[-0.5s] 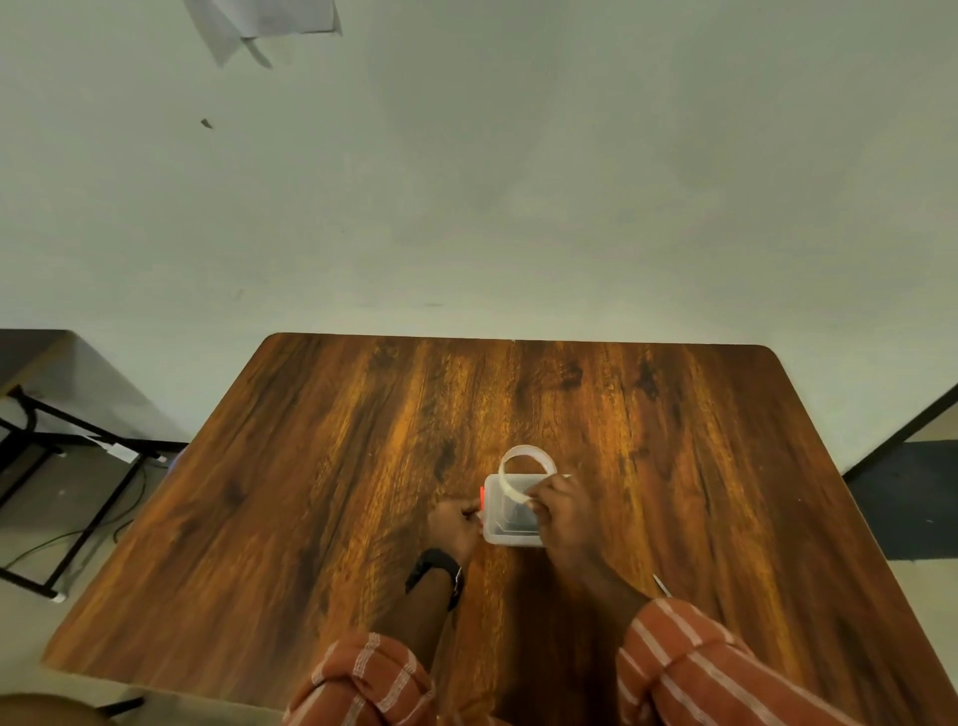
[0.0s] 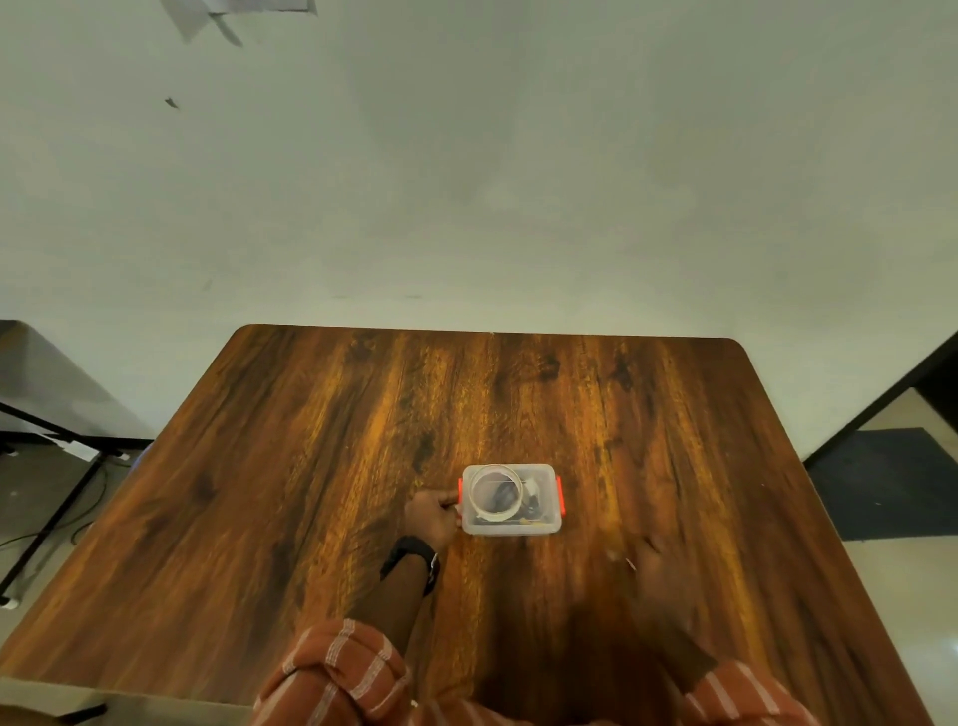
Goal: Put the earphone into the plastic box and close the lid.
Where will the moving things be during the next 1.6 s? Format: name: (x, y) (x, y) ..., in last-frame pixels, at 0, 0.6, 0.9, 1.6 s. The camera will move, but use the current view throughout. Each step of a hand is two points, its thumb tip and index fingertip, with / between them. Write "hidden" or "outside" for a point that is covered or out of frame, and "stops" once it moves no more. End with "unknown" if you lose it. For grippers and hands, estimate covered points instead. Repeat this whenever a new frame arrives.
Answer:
small metal scissors: (632, 566) (654, 599) (616, 548) (538, 496)
right hand: (621, 561)/(626, 552) (653, 603)/(656, 614) (614, 546)/(612, 551) (551, 502)/(552, 491)

